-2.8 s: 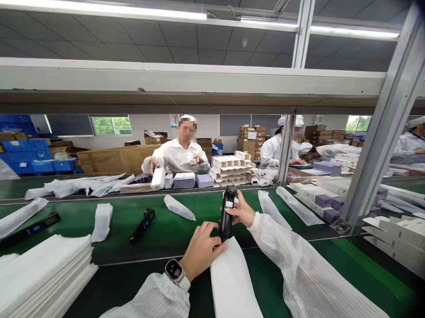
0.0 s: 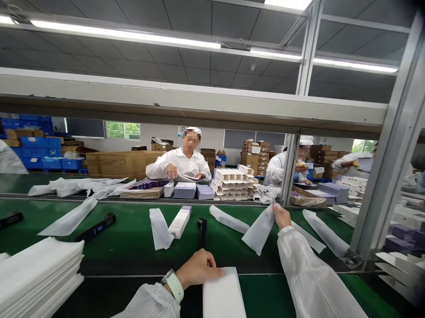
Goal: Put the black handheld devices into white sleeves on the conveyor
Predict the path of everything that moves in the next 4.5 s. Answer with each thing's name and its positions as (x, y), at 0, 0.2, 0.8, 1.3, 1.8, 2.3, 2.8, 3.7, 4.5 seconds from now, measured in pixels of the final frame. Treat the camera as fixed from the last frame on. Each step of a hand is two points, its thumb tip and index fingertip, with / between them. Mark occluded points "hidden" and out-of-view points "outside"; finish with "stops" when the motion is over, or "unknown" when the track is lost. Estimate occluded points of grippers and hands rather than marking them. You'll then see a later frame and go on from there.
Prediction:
white foam sleeve: (260, 230) (303, 236) stops
black handheld device: (202, 232) (202, 232) (231, 227) (231, 240) hidden hidden hidden hidden hidden
white foam sleeve: (224, 294) (224, 294) (224, 294) (230, 317) (231, 299) (227, 259) (269, 239) (296, 234) (296, 234)
black handheld device: (95, 229) (95, 229) (95, 229) (95, 229) (95, 229) (95, 229) (95, 229) (162, 224) (256, 248)
left hand: (225, 275)/(216, 273) (224, 279)/(217, 278) (221, 273)/(219, 278) (223, 275)/(217, 278) (220, 244)/(215, 255) (209, 235)/(211, 226) (223, 277)/(217, 280) unknown
right hand: (273, 204)/(270, 207) (257, 208)/(259, 202) (224, 222)/(227, 214) (228, 234)/(235, 209) (226, 237)/(221, 247) (232, 242)/(226, 232) (268, 226)/(274, 218) (179, 229)/(181, 228) (241, 232)/(251, 215)

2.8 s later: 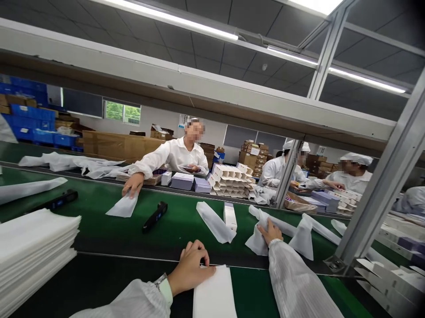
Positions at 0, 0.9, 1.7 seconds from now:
white foam sleeve: (259, 237) (284, 235) (284, 235)
black handheld device: (155, 216) (171, 210) (247, 235)
right hand: (260, 224)/(266, 218) (174, 217)/(176, 217) (237, 227)/(246, 212)

